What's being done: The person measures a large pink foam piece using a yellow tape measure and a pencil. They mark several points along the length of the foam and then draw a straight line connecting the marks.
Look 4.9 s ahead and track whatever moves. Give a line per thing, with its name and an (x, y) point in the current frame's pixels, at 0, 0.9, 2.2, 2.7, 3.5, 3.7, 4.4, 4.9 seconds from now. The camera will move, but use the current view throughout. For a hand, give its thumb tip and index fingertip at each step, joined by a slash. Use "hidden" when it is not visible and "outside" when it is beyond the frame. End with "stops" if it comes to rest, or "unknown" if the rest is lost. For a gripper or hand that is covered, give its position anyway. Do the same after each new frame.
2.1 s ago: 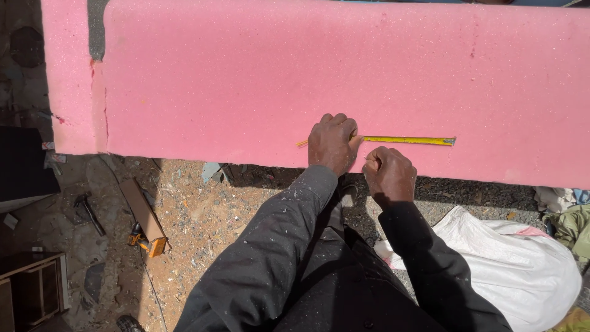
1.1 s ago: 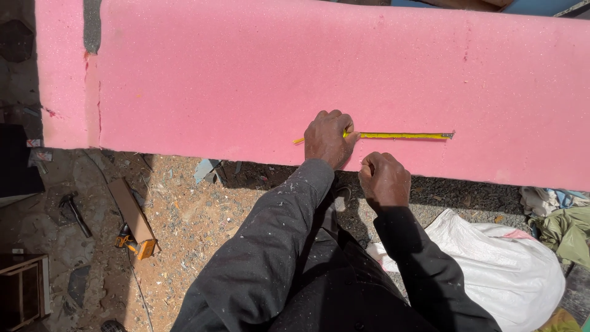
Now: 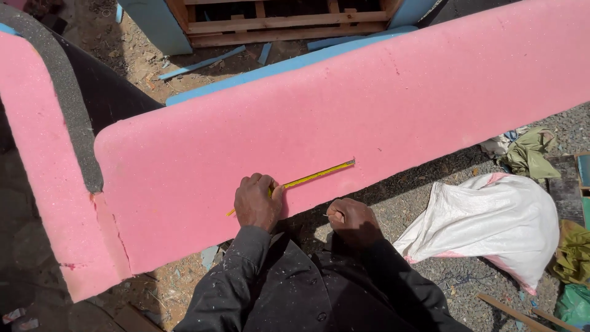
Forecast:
yellow tape measure: (275, 190) (291, 190) (269, 186) (270, 188) (219, 218) (219, 217) (219, 217) (206, 217)
small thin marking pencil: (327, 216) (314, 195) (308, 212) (308, 211) hidden hidden (236, 215) (240, 231)
left hand: (281, 187)/(275, 191) (292, 189)/(285, 191) (278, 183)/(274, 190) (279, 185)/(274, 192) (223, 218)/(214, 221) (224, 218)/(214, 222) (222, 216)/(214, 221) (213, 212)/(206, 217)
right hand: (331, 217)/(331, 217) (317, 198)/(318, 196) (313, 215)/(313, 216) (313, 215)/(313, 215) (310, 226)/(308, 227) (298, 227)/(298, 228) (242, 218)/(246, 219) (245, 233)/(249, 235)

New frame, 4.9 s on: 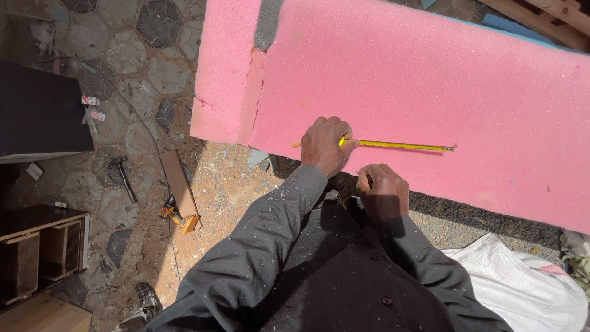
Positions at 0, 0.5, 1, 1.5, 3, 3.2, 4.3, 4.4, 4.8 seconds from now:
yellow tape measure: (345, 142) (343, 137) (344, 137) (346, 137) (272, 137) (271, 137) (265, 134) (261, 130) (258, 131)
small thin marking pencil: (359, 173) (355, 177) (354, 179) hidden hidden (313, 173) (284, 159) stops
left hand: (354, 143)/(346, 143) (354, 138)/(346, 140) (360, 137)/(349, 138) (361, 137)/(350, 139) (277, 140)/(267, 139) (276, 137)/(268, 138) (273, 136)/(264, 135) (272, 133)/(261, 133) (270, 132)/(260, 133)
right hand: (363, 179)/(364, 182) (359, 183)/(361, 186) (359, 181)/(360, 184) (363, 196)/(361, 193) (336, 190)/(339, 190) (314, 177)/(316, 178) (285, 165)/(287, 165) stops

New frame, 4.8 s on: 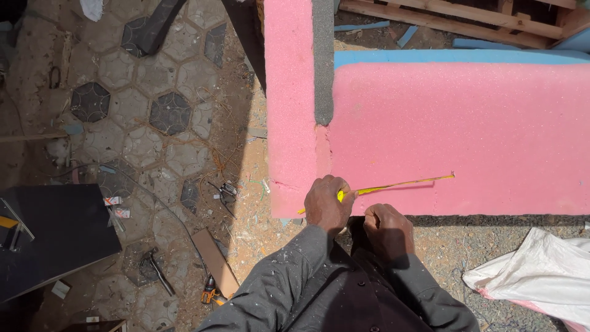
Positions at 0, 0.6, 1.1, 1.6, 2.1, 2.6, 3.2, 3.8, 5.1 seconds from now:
yellow tape measure: (342, 196) (341, 190) (345, 184) (349, 183) (397, 149) (471, 122) (518, 81) (515, 76) (524, 66)
small thin marking pencil: (365, 215) (408, 206) (431, 175) (434, 168) (485, 186) (586, 120) outside outside (531, 87)
left hand: (355, 194)/(345, 196) (356, 189)/(348, 194) (362, 182)/(354, 189) (360, 181)/(354, 189) (413, 146)/(403, 153) (483, 118)/(474, 124) (523, 79)/(513, 83) (516, 76)/(512, 74) (528, 62)/(519, 63)
right hand: (369, 220)/(370, 220) (415, 204)/(413, 216) (441, 179)/(435, 185) (441, 171)/(436, 177) (497, 190)/(489, 193) outside outside outside (538, 88)/(537, 90)

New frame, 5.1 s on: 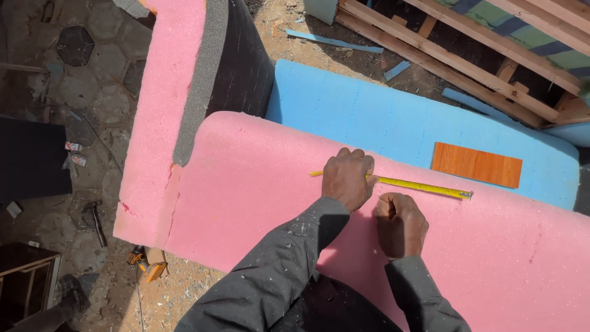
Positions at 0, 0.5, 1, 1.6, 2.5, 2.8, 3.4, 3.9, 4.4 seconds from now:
yellow tape measure: (371, 178) (356, 166) (337, 178) (290, 161) (296, 157) (296, 157) (262, 134) (248, 128) (237, 124)
small thin marking pencil: (378, 199) (380, 200) (376, 241) (379, 236) (306, 172) (305, 165) (305, 155) (300, 172) (310, 121)
left hand: (375, 176)/(368, 173) (371, 166)/(364, 168) (353, 178)/(341, 179) (296, 159)/(290, 159) (301, 154)/(293, 154) (298, 155)/(292, 154) (277, 130)/(274, 134) (256, 114)/(256, 127) (250, 117)/(252, 123)
right hand: (381, 203)/(383, 203) (383, 208)/(381, 210) (379, 250)/(376, 245) (379, 243)/(379, 242) (312, 177)/(312, 175) (310, 173)/(309, 173) (311, 162)/(307, 161) (306, 182)/(300, 180) (320, 129)/(324, 128)

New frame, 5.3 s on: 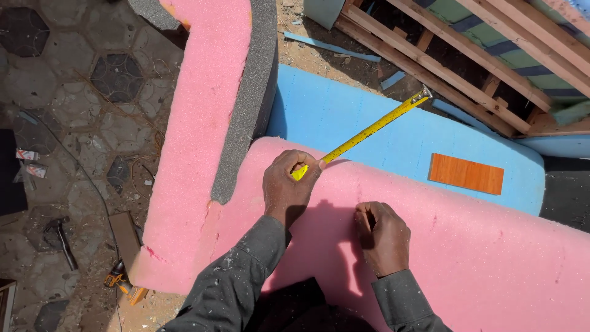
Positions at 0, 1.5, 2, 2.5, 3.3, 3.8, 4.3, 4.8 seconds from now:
yellow tape measure: (301, 172) (266, 175) (269, 174) (269, 174) (240, 157) (240, 152) stops
small thin marking pencil: (356, 208) (311, 205) (282, 181) (279, 180) (268, 203) (283, 141) (275, 176) (275, 161)
left hand: (321, 161)/(315, 165) (269, 172)/(260, 175) (271, 168)/(262, 172) (269, 169)/(263, 172) (251, 154)/(249, 157) (254, 144)/(254, 147) (250, 147)/(250, 150) (249, 145)/(250, 148)
right hand: (359, 214)/(358, 214) (318, 207)/(319, 208) (288, 187)/(289, 186) (284, 186)/(284, 187) (273, 208)/(272, 209) (290, 144)/(286, 146) (281, 180)/(280, 180) (282, 165)/(280, 166)

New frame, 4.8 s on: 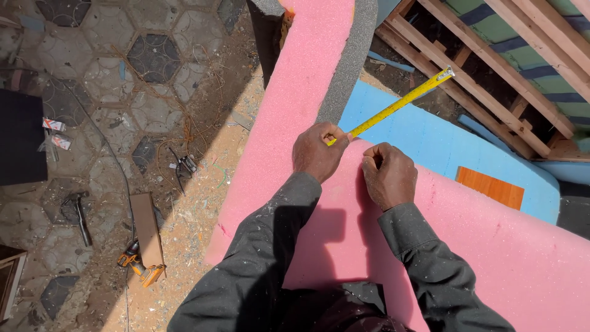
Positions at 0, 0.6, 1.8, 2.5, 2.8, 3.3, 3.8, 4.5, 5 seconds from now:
yellow tape measure: (334, 141) (337, 141) outside outside outside outside outside outside outside
small thin marking pencil: (363, 155) (391, 266) hidden hidden hidden hidden hidden hidden hidden
left hand: (346, 137)/(344, 140) (346, 138)/(340, 142) outside (502, 287)/(500, 290) (492, 240)/(497, 242) (488, 215)/(485, 213) (493, 221)/(489, 215) (497, 218)/(490, 208) (468, 295)/(499, 261)
right hand: (369, 160)/(367, 161) (397, 270)/(393, 262) outside outside outside outside outside (434, 327)/outside (434, 330)/outside

